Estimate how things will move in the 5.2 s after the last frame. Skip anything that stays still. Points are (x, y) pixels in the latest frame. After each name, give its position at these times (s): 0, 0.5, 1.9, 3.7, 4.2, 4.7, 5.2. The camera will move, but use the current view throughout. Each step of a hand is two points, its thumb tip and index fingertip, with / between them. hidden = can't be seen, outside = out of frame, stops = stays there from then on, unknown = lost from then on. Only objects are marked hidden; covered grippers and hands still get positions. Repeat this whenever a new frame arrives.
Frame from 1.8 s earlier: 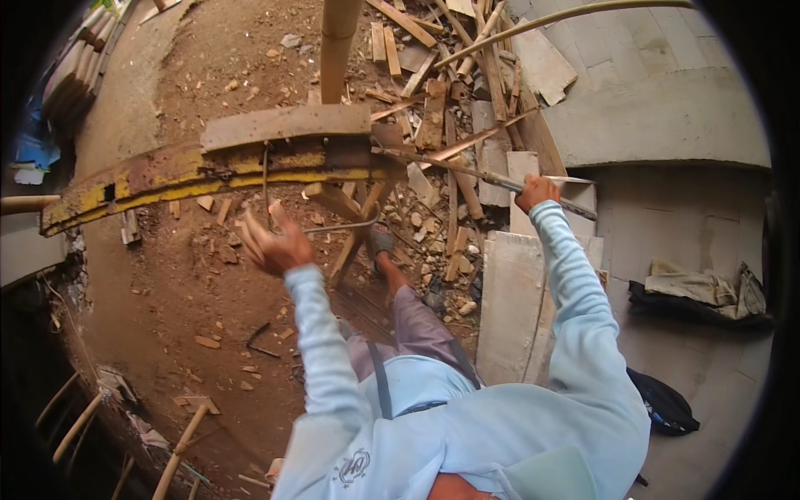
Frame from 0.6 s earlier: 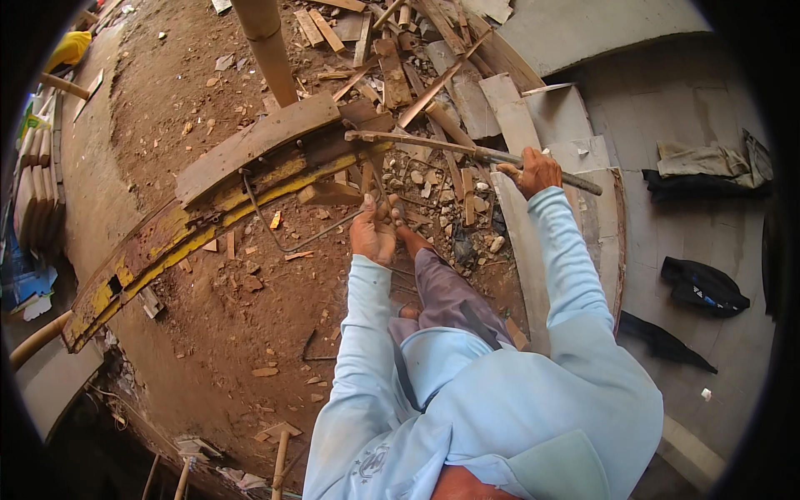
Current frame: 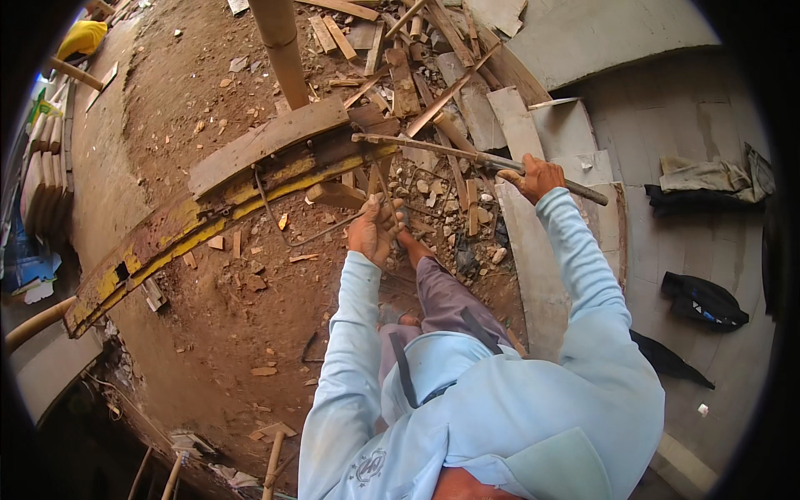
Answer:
rectangular bent rebar stirrup: (320, 194) (320, 194) (360, 200) (325, 184) (358, 198) (312, 182) (316, 194)
long metal rebar bending lever: (481, 156) (485, 154) (414, 136) (395, 131) (422, 182) (405, 141) (400, 167)
left hand: (372, 198)/(383, 195) (316, 228)/(315, 234) (299, 196)/(317, 202) (283, 227)/(290, 223) (303, 231)/(320, 219) (245, 174)/(259, 185) (251, 190)/(264, 201)
right hand: (500, 173)/(528, 169) (517, 158)/(526, 159) (400, 178)/(415, 181) (375, 169)/(391, 171) (414, 221)/(429, 222) (394, 176)/(401, 175) (389, 204)/(398, 203)

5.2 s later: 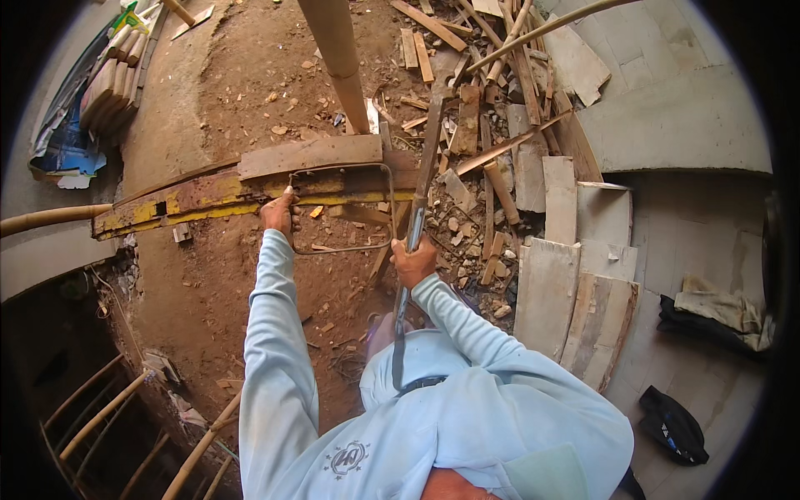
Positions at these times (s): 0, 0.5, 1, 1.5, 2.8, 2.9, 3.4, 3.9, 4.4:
long metal rebar bending lever: (418, 212) (420, 215) (422, 219) (422, 221) (490, 238) (490, 237) (489, 218) (488, 224) (486, 232)
left hand: (288, 188)/(296, 200) (294, 187)/(296, 205) (311, 236)/(309, 243) (372, 240)/(356, 233) (397, 251)/(382, 224) (398, 250)/(382, 222) (397, 249)/(382, 224) (394, 251)/(383, 226) (386, 248)/(382, 228)
right hand: (396, 241)/(404, 243) (394, 235)/(404, 238) (397, 234)/(406, 240) (396, 231)/(406, 237) (503, 263)/(518, 262) (504, 257)/(518, 255) (511, 236)/(518, 232) (496, 239)/(515, 239) (489, 243)/(513, 249)

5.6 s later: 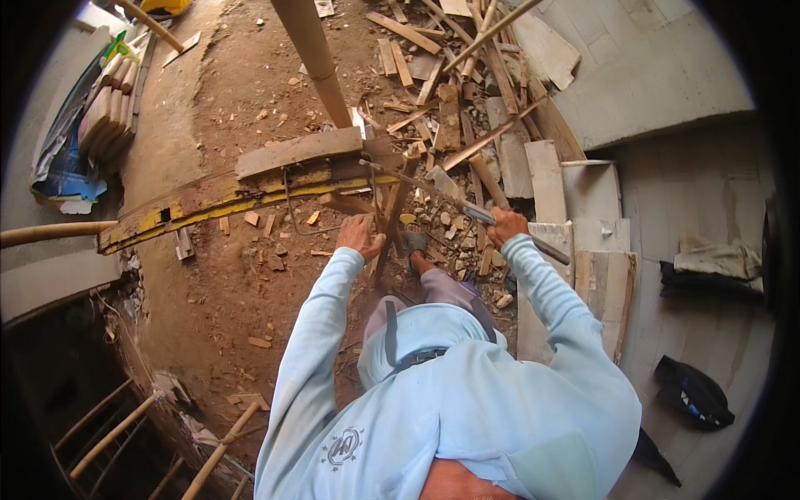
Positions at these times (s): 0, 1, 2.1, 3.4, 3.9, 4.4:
rectangular bent rebar stirrup: (331, 197) (339, 180) (325, 206) (349, 207) (351, 204) (348, 211)
long metal rebar bending lever: (469, 207) (451, 160) (347, 138) (395, 156) (406, 158) (387, 129)
left hand: (378, 236)/(371, 214) (312, 199)/(337, 208) (313, 248)/(328, 239) (306, 236)/(322, 243) (306, 233)/(322, 243) (305, 198)/(314, 224)
right hand: (492, 225)/(498, 219) (436, 199)/(446, 200) (348, 174)/(361, 171) (379, 183)/(396, 188) (386, 178)/(404, 186) (379, 157)/(400, 157)

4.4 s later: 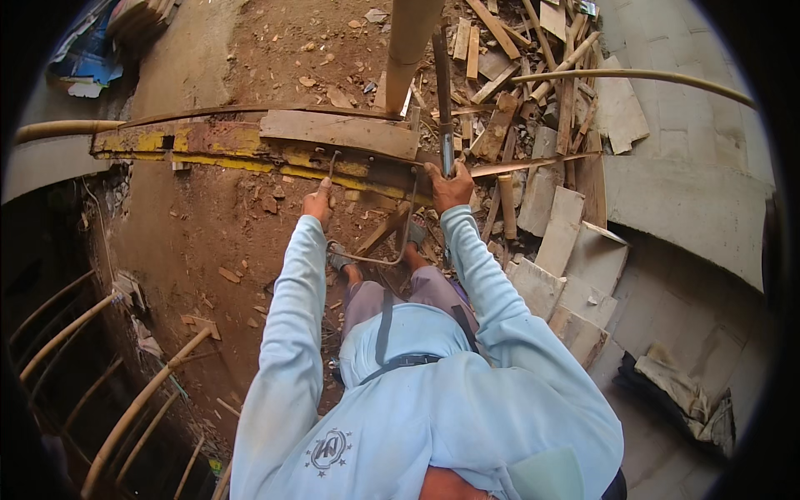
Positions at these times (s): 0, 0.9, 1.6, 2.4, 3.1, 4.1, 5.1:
rectangular bent rebar stirrup: (371, 209) (364, 207) (363, 207) (363, 206) (373, 205) (369, 200) (374, 183)
long metal rebar bending lever: (446, 140) (475, 147) (529, 100) (516, 104) (538, 149) (493, 251) (504, 226)
left hand: (330, 175)/(330, 204) (422, 195)/(404, 157) unknown
right hand: (426, 167)/(447, 174) (456, 170)/(471, 179) (552, 83)/(547, 76) (534, 81)/(528, 75) (558, 138)/(560, 129) (503, 277)/(511, 273) (501, 246)/(511, 252)

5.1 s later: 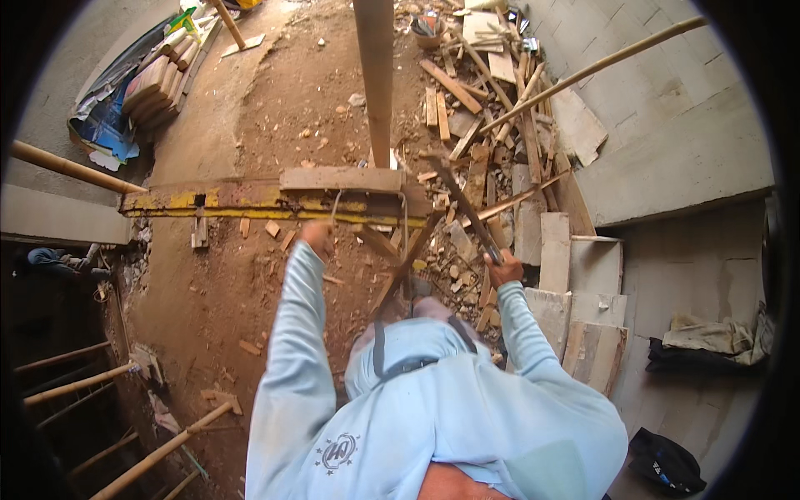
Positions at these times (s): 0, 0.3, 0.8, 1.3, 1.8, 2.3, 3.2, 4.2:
rectangular bent rebar stirrup: (369, 222) (367, 222) (409, 217) (199, 347) (282, 353) (291, 402) hidden hidden
long metal rebar bending lever: (485, 237) (474, 228) (498, 248) (449, 276) (463, 268) (493, 272) (462, 325) hidden
left hand: (329, 222)/(331, 220) (318, 218)/(327, 216) (423, 209)/(423, 198) (199, 338)/(203, 341) (263, 361)/(265, 361) (288, 414)/(293, 417) (363, 242)/(357, 226) (382, 210)/(382, 196)
right hand: (487, 255)/(497, 258) (471, 259)/(480, 265) (495, 270)/(506, 276) (452, 290)/(472, 287) (453, 290)/(475, 293) (473, 302)/(484, 305) (459, 339)/(467, 340) (439, 335)/(444, 337)

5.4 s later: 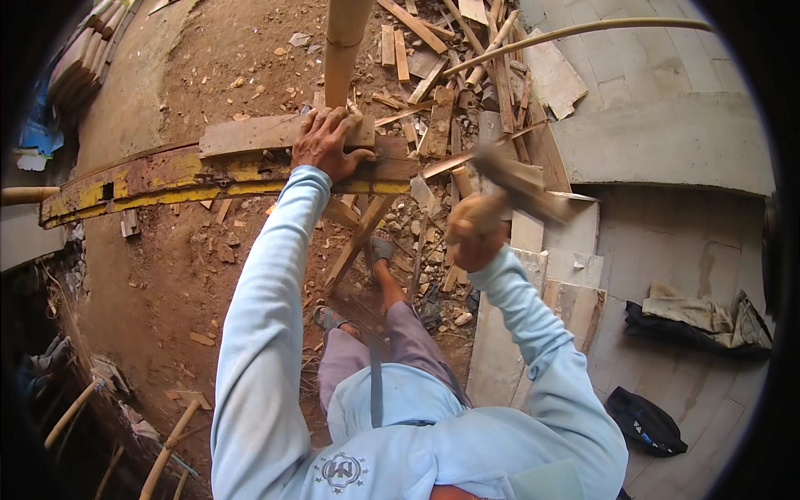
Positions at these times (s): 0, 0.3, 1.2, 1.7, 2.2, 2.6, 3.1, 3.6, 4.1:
wooden-handled hammer: (502, 200) (504, 178) (452, 238) (391, 202) (448, 196) (406, 186) (440, 276) hidden hidden
left hand: (368, 153)/(357, 114) (367, 153)/(355, 115) (370, 153)/(356, 117) (370, 155)/(355, 117) (367, 155)/(354, 116) (371, 150)/(355, 112) (346, 185)/(339, 165) (354, 371)/(341, 368) (354, 373)/(345, 374)
right hand: (442, 214)/(453, 199) (455, 215)/(468, 203) (406, 239)/(424, 229) (397, 235)/(418, 229) (407, 221)/(426, 225) (403, 220)/(422, 219) (436, 285)/(446, 289) (411, 285)/(414, 281) (367, 300)/(375, 298)

